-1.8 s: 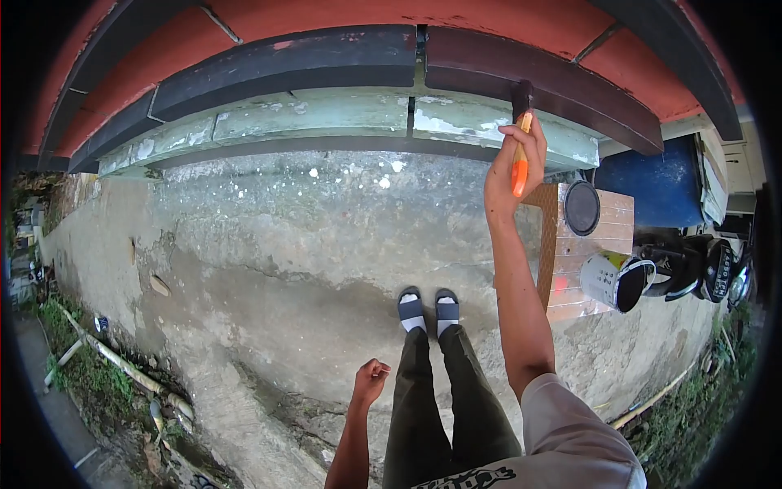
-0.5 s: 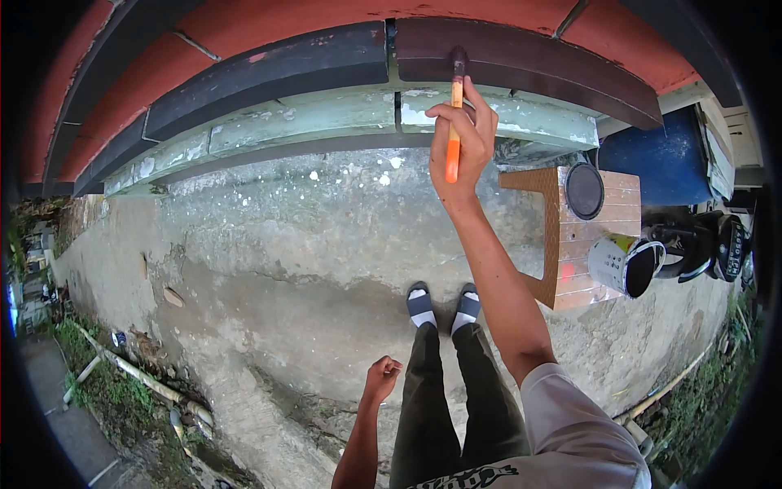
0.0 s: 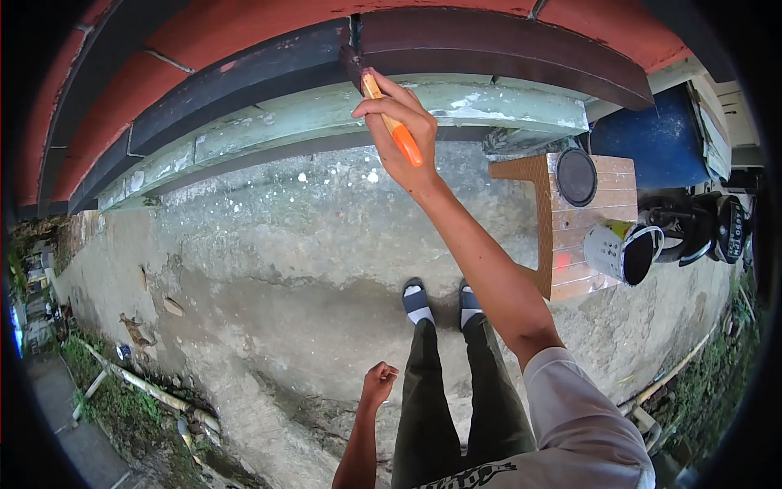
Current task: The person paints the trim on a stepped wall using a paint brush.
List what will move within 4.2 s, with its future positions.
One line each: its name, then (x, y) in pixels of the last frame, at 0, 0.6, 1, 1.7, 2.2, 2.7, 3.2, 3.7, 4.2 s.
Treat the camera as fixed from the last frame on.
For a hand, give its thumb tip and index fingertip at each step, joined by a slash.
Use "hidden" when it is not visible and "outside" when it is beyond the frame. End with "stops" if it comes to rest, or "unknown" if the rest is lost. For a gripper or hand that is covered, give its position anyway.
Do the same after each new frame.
orange-handled paint brush: (382, 105) (444, 112) (513, 121) (541, 126) (507, 121) (658, 149) (616, 136) (616, 141) (660, 148)
left hand: (393, 375)/(384, 377) (411, 372)/(402, 375) (426, 372)/(418, 374) (437, 374)/(430, 377) (435, 375)/(427, 376) (452, 368)/(445, 370) (471, 362)/(465, 361) (480, 362)/(475, 363) (474, 364)/(469, 365)
right hand: (370, 114)/(360, 114) (436, 122)/(430, 118) (504, 122)/(497, 116) (534, 122)/(529, 117) (498, 121)/(492, 117) (653, 140)/(651, 134) (610, 136)/(609, 134) (609, 142)/(610, 140) (654, 144)/(653, 140)

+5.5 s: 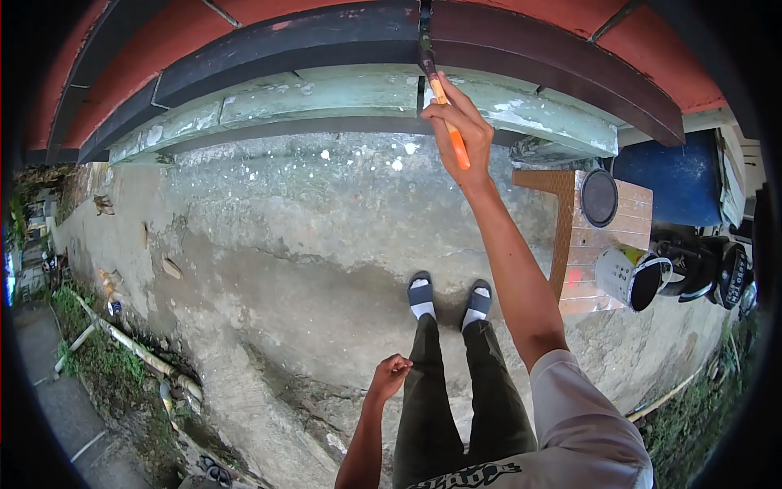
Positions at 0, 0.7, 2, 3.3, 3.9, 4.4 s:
orange-handled paint brush: (444, 105) (447, 106) (609, 147) (567, 130) (542, 125) (470, 116)
left hand: (407, 368)/(399, 369) (400, 370)/(390, 371) (454, 371)/(448, 371) (444, 371)/(436, 373) (424, 373)/(415, 374) (418, 374)/(409, 377)
right hand: (435, 113)/(429, 114) (434, 110)/(428, 109) (602, 146)/(597, 144) (556, 126)/(551, 128) (531, 123)/(527, 122) (461, 116)/(454, 115)

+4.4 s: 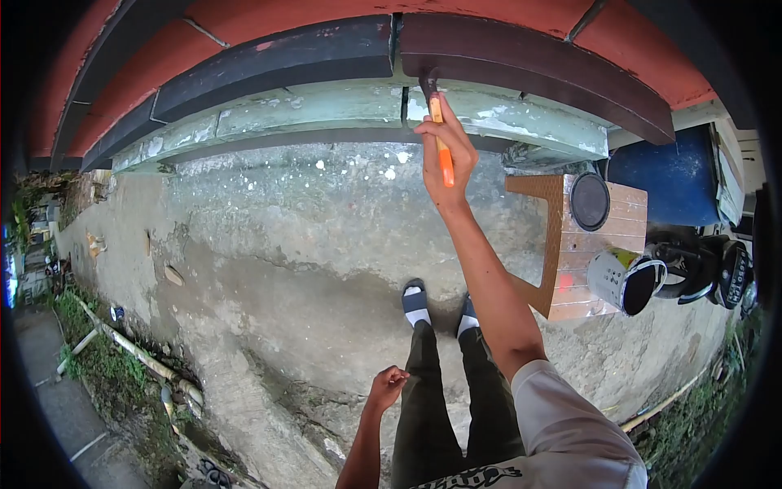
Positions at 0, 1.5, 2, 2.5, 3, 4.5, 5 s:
orange-handled paint brush: (437, 126) (661, 98) (508, 29) (655, 79) outside (696, 112) (673, 75)
left hand: (406, 379)/(396, 381) (386, 415)/(378, 419) (373, 444)/(373, 448) (363, 406)/(360, 412) (330, 386)/(328, 391) (388, 354)/(389, 356) (405, 346)/(406, 350)
right hand: (429, 127)/(422, 127) (661, 107)/(671, 98) (493, 25)/(497, 32) (651, 80)/(654, 74) outside (699, 107)/(701, 104) (671, 71)/(668, 75)

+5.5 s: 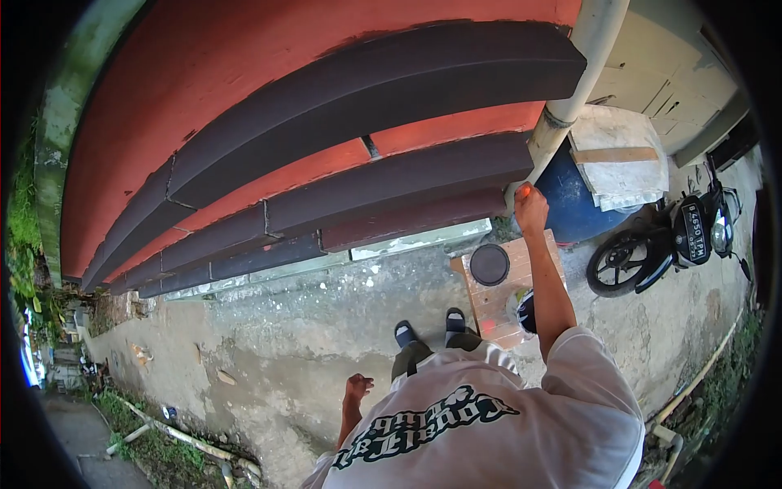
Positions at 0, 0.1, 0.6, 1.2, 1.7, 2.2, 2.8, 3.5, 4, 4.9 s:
orange-handled paint brush: (523, 192) (494, 197) (359, 234) (405, 214) (312, 232) (343, 221) (332, 226) (375, 245) (493, 342) (541, 414)
left hand: (366, 379)/(366, 380) (368, 381)/(368, 382) (366, 407)/(366, 408) (336, 393)/(334, 394) (329, 410)/(328, 411) (323, 404)/(326, 407) (322, 412)/(321, 413) (330, 410)/(330, 412) (335, 369)/(331, 370) (401, 462)/(403, 461)
right hand: (520, 193)/(523, 189) (494, 200)/(498, 195) (362, 234)/(362, 227) (403, 214)/(408, 212) (304, 235)/(312, 227) (335, 217)/(348, 210) (324, 224)/(330, 220) (372, 239)/(376, 237) (503, 340)/(502, 338) (552, 412)/(547, 408)

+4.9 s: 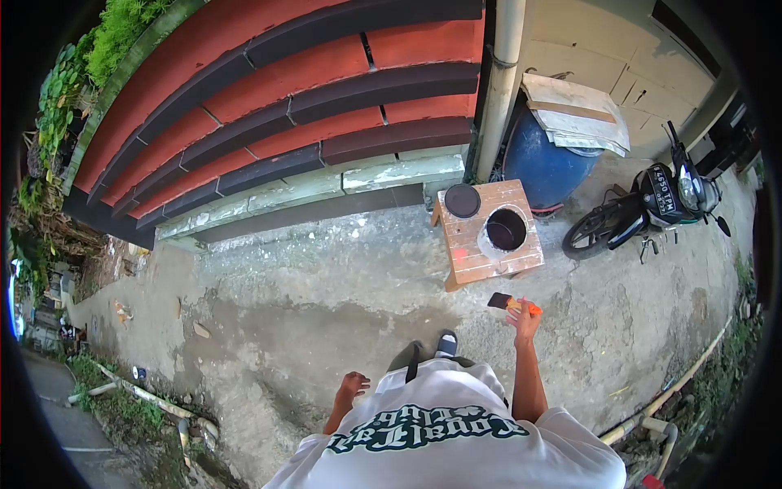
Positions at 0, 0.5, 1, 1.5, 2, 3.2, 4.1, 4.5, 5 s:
orange-handled paint brush: (513, 304) (523, 325) (527, 243) (510, 227) (508, 223) (464, 183) (323, 175) (307, 157) (303, 151)
left hand: (362, 376)/(365, 377) (380, 365)/(374, 364) (386, 370)/(387, 371) (419, 383)/(419, 389) (423, 373)/(422, 377) (382, 375)/(386, 374) (298, 353)/(300, 353) (272, 334)/(275, 335) (233, 284)/(233, 284)
right hand: (524, 299)/(519, 300) (533, 321)/(530, 321) (529, 241)/(529, 241) (506, 225)/(506, 223) (505, 220)/(506, 220) (479, 176)/(466, 179) (320, 172)/(324, 171) (305, 152)/(310, 159) (297, 150)/(301, 150)

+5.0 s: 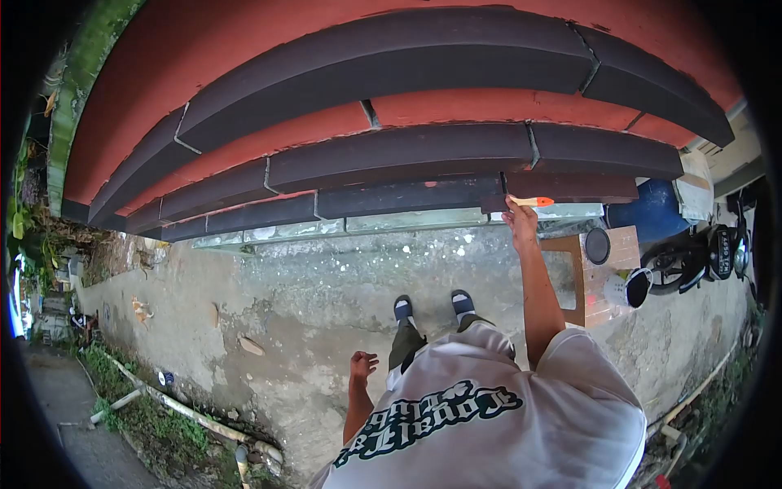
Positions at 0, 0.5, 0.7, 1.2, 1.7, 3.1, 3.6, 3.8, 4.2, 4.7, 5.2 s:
orange-handled paint brush: (516, 202) (494, 184) (488, 179) (464, 184) (473, 183) (490, 195) (485, 196) (485, 197) (477, 196) (449, 196) (427, 197)
left hand: (369, 356)/(368, 355) (327, 337)/(327, 338) (337, 358)/(337, 359) (342, 353)/(344, 356) (346, 352)/(349, 355) (349, 355)/(346, 355) (351, 352)/(351, 354) (352, 354)/(352, 355) (350, 357)/(350, 358) (331, 355)/(333, 356) (322, 358)/(323, 360)
right hand: (509, 199)/(507, 197) (489, 186)/(496, 184) (484, 180)/(491, 178) (457, 174)/(462, 180) (468, 180)/(472, 179) (489, 190)/(486, 179) (480, 191)/(482, 181) (479, 191)/(480, 182) (472, 192)/(472, 183) (444, 193)/(445, 184) (423, 194)/(423, 185)

